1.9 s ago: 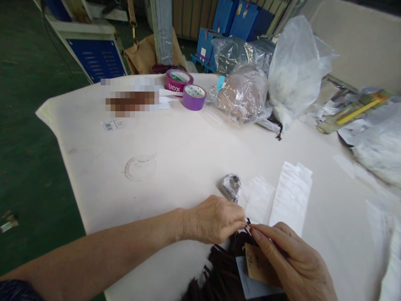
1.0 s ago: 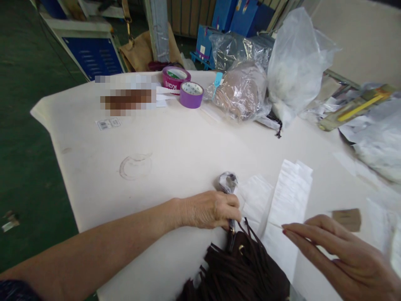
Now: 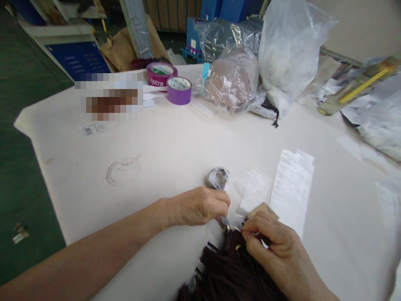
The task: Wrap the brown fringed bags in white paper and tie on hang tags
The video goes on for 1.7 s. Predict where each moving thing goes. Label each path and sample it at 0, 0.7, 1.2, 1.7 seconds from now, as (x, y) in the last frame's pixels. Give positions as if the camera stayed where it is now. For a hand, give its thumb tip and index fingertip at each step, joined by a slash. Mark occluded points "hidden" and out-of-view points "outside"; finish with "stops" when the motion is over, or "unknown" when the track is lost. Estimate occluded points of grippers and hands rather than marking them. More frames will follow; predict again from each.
left hand: (226, 214)/(221, 223) (221, 208)/(218, 221) stops
right hand: (248, 230)/(246, 247) (241, 227)/(237, 240) (241, 228)/(239, 241) (234, 225)/(232, 237)

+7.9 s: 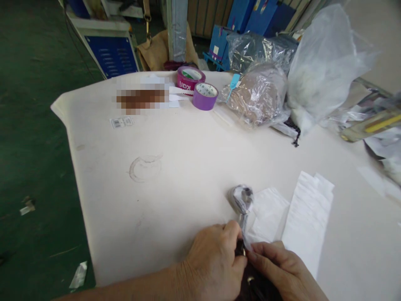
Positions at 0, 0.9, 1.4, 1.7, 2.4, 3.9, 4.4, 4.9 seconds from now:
brown fringed bag: (254, 283) (247, 281) (247, 280) (247, 281) (240, 281) hidden (229, 282) (244, 295)
left hand: (237, 259)/(241, 247) (232, 261)/(238, 254) (229, 262)/(236, 253) (229, 264)/(235, 256) (230, 268)/(240, 259) (205, 237)/(212, 252) (224, 272)/(230, 244) (232, 271)/(229, 274)
right hand: (246, 250)/(243, 258) (247, 254)/(243, 266) (247, 251)/(248, 266) (247, 247)/(250, 265) (245, 244)/(252, 260) unknown

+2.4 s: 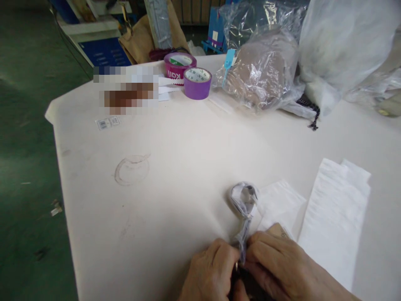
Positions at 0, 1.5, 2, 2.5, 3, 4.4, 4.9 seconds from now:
brown cardboard hang tag with string: (276, 231) hidden hidden hidden (254, 249) (220, 296) (212, 272)
brown fringed bag: (251, 288) hidden (235, 290) outside stops
left hand: (229, 284)/(241, 273) (194, 249)/(201, 268) outside/(223, 259) (222, 299)/(220, 300) (204, 294)/(200, 279) unknown

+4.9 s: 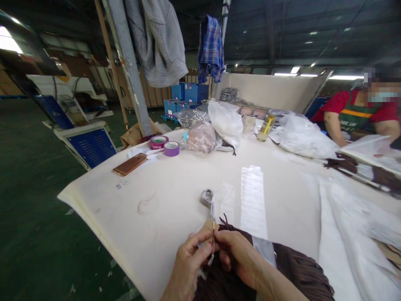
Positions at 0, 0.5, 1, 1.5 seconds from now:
brown cardboard hang tag with string: (208, 228) (168, 224) (174, 221) (174, 221)
left hand: (212, 242)/(214, 236) (165, 225)/(168, 224) (206, 215)/(210, 219) (234, 235)/(237, 237)
right hand: (213, 230)/(211, 242) (224, 233)/(221, 224) (235, 230)/(239, 233) (249, 248)/(244, 230)

